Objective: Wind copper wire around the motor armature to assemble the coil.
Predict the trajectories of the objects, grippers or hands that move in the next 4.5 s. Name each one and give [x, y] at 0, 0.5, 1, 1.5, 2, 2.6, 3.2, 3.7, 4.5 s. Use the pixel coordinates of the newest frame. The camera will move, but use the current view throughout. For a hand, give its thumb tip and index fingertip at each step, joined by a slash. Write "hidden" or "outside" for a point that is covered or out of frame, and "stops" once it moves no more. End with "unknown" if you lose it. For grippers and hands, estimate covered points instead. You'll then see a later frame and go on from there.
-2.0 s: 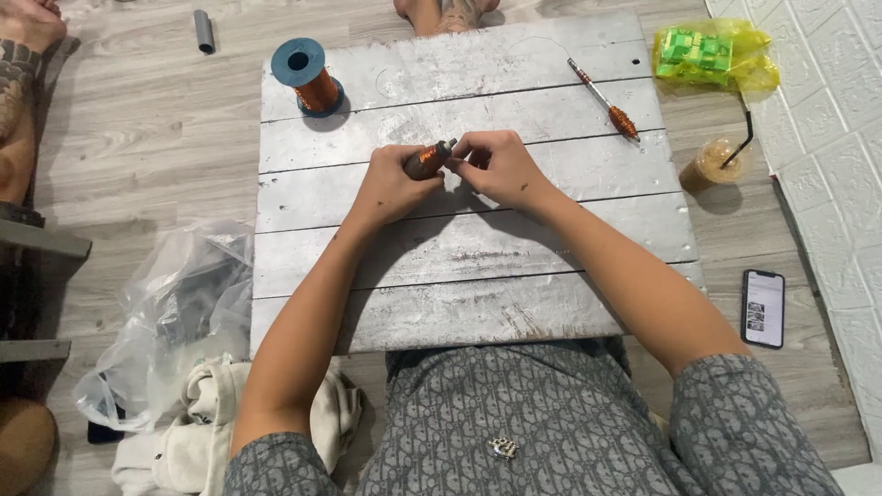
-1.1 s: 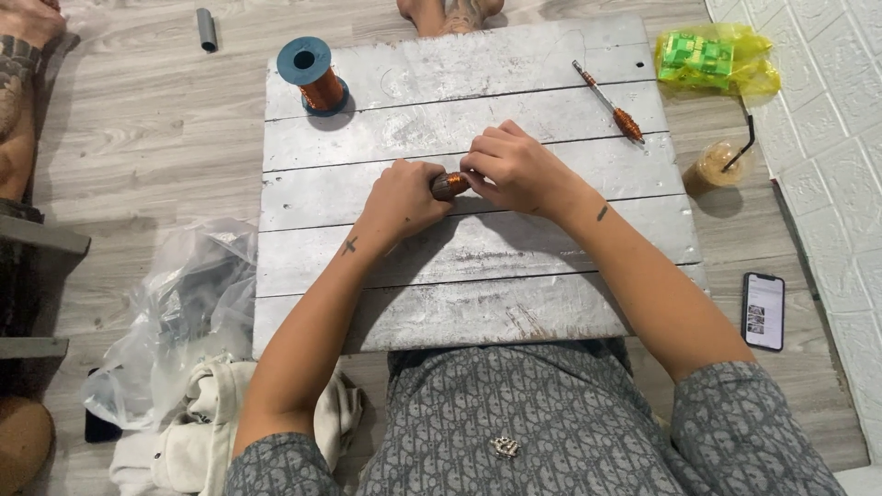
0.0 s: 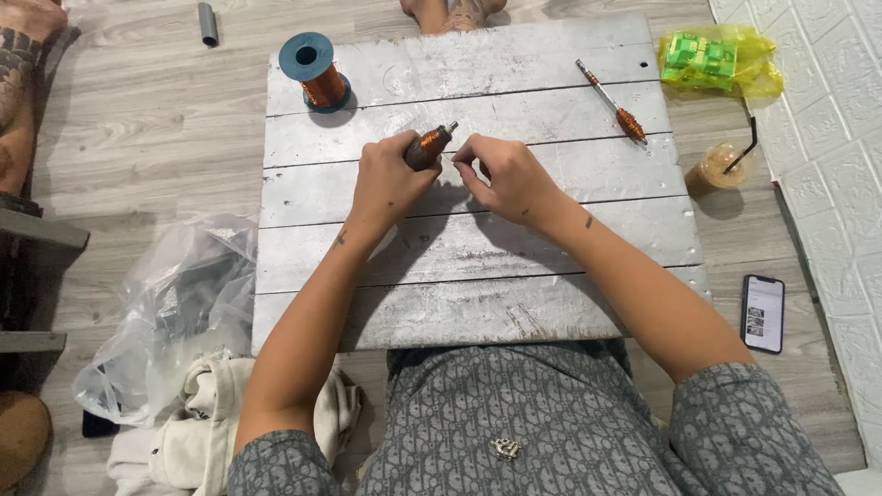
dark motor armature with copper winding: [427, 147] [450, 185] [447, 179] [423, 150] [432, 166] [443, 195] [426, 161] [430, 171] [444, 187]
thin metal rod with copper wire coil: [613, 105] [613, 105] [606, 111] [599, 124] [600, 129] [568, 143] [564, 150] [552, 151] [546, 151]
left hand: [438, 162]/[421, 162] [456, 207]/[455, 188] [454, 199]/[443, 184] [439, 168]/[429, 162] [448, 185]/[441, 176] [455, 218]/[444, 209] [446, 182]/[432, 173] [458, 192]/[447, 184] [460, 206]/[437, 193]
right hand: [460, 164]/[460, 164] [475, 171]/[477, 167] [465, 176]/[475, 176] [459, 180]/[458, 175] [464, 175]/[462, 171] [462, 173]/[465, 172] [459, 176]/[458, 171] [460, 177]/[459, 177] [465, 181]/[464, 174]

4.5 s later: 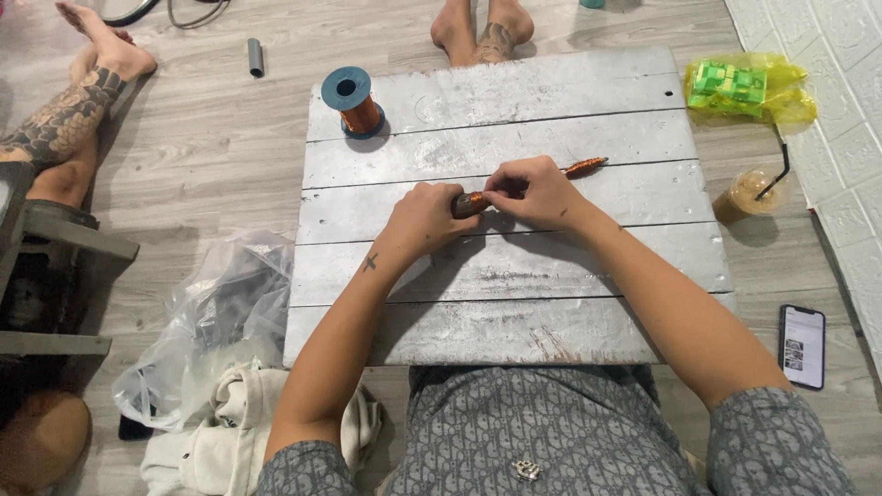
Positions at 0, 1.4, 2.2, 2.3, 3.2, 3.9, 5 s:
dark motor armature with copper winding: [467, 204] [425, 151] [383, 129] [384, 130] [320, 117] [273, 124] [223, 133]
thin metal rod with copper wire coil: [566, 171] [517, 175] [503, 148] [506, 146] [547, 123] [581, 120] [614, 118]
left hand: [482, 222]/[461, 210] [440, 145]/[439, 166] [384, 116]/[399, 145] [387, 118]/[396, 147] [324, 104]/[325, 148] [278, 109]/[294, 134] [223, 118]/[249, 138]
right hand: [487, 198]/[487, 192] [484, 194]/[462, 167] [517, 155]/[502, 146] [522, 153]/[510, 151] [554, 140]/[552, 125] [592, 123]/[583, 117] [630, 124]/[620, 118]

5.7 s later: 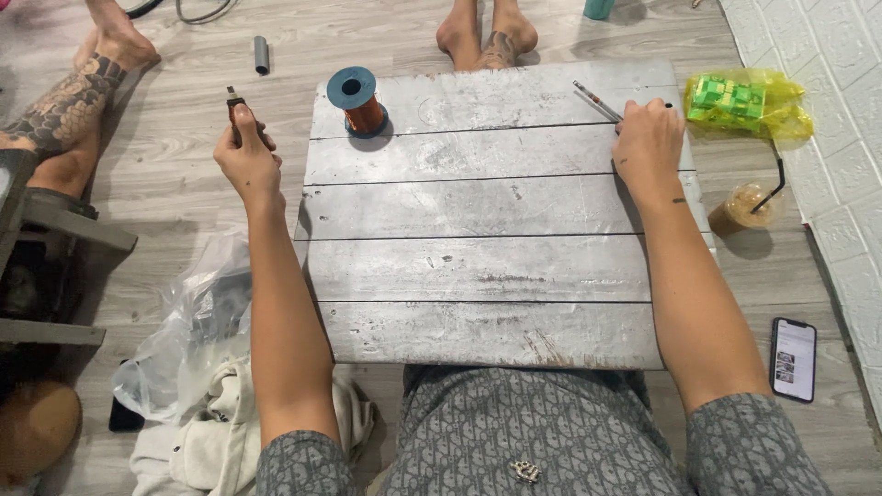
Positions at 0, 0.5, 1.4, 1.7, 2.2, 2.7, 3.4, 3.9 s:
dark motor armature with copper winding: [240, 121] [388, 135] [476, 209] [439, 164] [459, 199] [441, 193] [447, 186] [447, 177]
thin metal rod with copper wire coil: [613, 116] [607, 117] [615, 120] [615, 120] [615, 120] [606, 123] [603, 132] [598, 141]
left hand: [240, 106]/[264, 129] [405, 127]/[398, 144] [482, 228]/[472, 217] [450, 181]/[437, 172] [463, 222]/[459, 207] [451, 215]/[449, 204] [462, 209]/[453, 203] [457, 197]/[445, 193]
right hand: [624, 127]/[627, 119] [606, 132]/[617, 129] [491, 178]/[499, 182] [469, 188]/[465, 192] [478, 183]/[481, 183] [472, 187]/[473, 186] stops

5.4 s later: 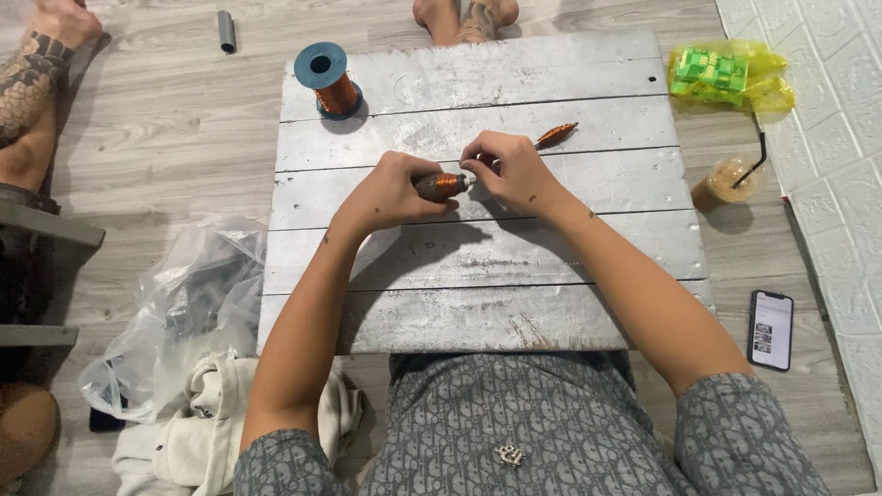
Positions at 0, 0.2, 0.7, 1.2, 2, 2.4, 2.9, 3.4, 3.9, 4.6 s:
dark motor armature with copper winding: [438, 186] [445, 196] [435, 163] [434, 162] [410, 141] [358, 120] [306, 119] [260, 112] [269, 110] [409, 142]
thin metal rod with copper wire coil: [535, 145] [537, 143] [528, 149] [523, 146] [518, 134] [506, 124] [523, 110] [546, 97] [554, 90] [567, 121]
left hand: [448, 211]/[445, 193] [444, 218]/[437, 198] [433, 188]/[421, 163] [454, 180]/[437, 173] [430, 133]/[422, 163] [374, 110]/[375, 143] [310, 92]/[323, 127] [258, 85]/[274, 122] [270, 87]/[283, 128] [431, 146]/[415, 163]
right hand: [464, 161]/[464, 160] [464, 157]/[467, 160] [459, 168]/[458, 167] [457, 167]/[457, 166] [461, 178]/[465, 158] [502, 129]/[498, 120] [531, 110]/[527, 109] [573, 110]/[543, 90] [579, 114]/[557, 81] [454, 162]/[445, 130]

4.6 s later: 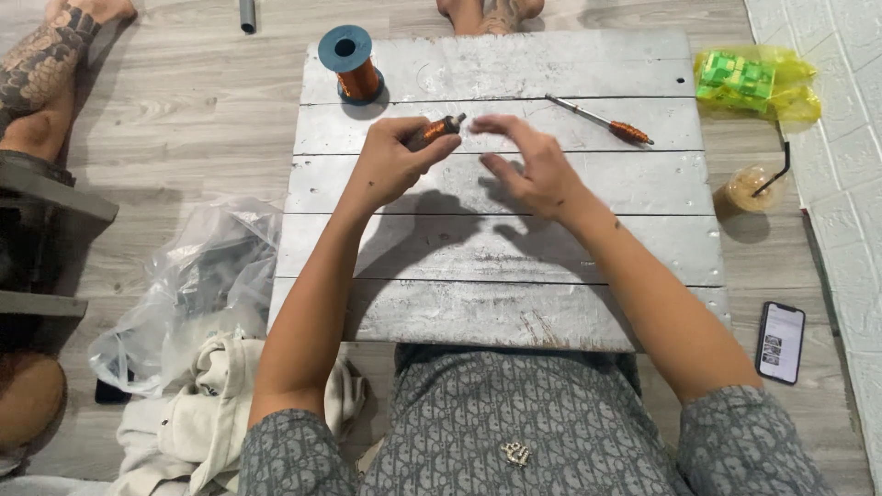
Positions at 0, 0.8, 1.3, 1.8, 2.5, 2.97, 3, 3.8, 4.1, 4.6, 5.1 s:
dark motor armature with copper winding: [433, 134] [456, 188] [438, 156] [450, 199] [438, 159] [456, 197] [459, 202] [443, 163] [436, 156] [403, 128] [372, 119]
thin metal rod with copper wire coil: [602, 121] [602, 121] [602, 121] [595, 123] [589, 139] [568, 150] [567, 149] [549, 157] [545, 163] [517, 142] [534, 136]
left hand: [455, 139]/[437, 155] [466, 210]/[450, 206] [456, 180]/[442, 162] [452, 222]/[450, 207] [453, 183]/[442, 175] [471, 225]/[461, 216] [472, 230]/[465, 220] [468, 152]/[460, 174] [458, 137]/[455, 164] [404, 104]/[419, 132] [365, 87]/[388, 116]
right hand: [478, 156]/[471, 123] [474, 162]/[475, 165] [467, 178]/[468, 172] [471, 159]/[473, 161] [467, 172]/[470, 171] [479, 160]/[480, 160] [482, 157]/[483, 157] [470, 172]/[471, 166] [470, 174]/[467, 159] [504, 145]/[499, 135] [523, 140]/[520, 128]

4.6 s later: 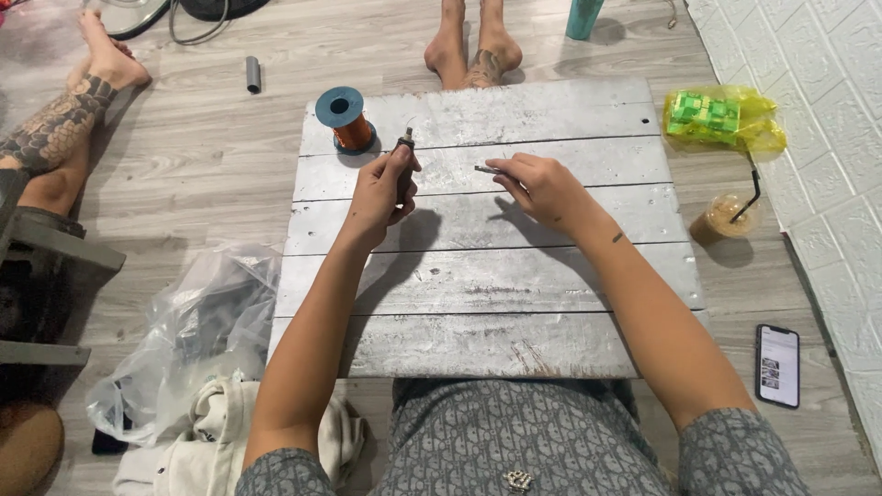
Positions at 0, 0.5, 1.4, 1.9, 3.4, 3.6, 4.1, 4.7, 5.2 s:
dark motor armature with copper winding: [402, 165] [374, 158] [270, 155] [306, 157] [470, 222] [460, 202] [455, 195] [471, 237] [442, 200]
thin metal rod with copper wire coil: [507, 174] [522, 168] [569, 157] [594, 155] stops
left hand: [403, 144]/[417, 169] [368, 131]/[389, 155] [246, 130]/[278, 144] [289, 125]/[318, 149] [490, 245]/[473, 231] [484, 224]/[463, 225] [483, 215]/[468, 221] [486, 259]/[463, 266] [466, 217]/[443, 230]
right hand: [496, 177]/[491, 169] [513, 172]/[510, 161] [551, 163]/[550, 159] [593, 164]/[576, 151] [500, 218]/[503, 218] [478, 210]/[485, 205] [489, 204]/[487, 204] [485, 218]/[488, 214] [485, 212]/[483, 213]

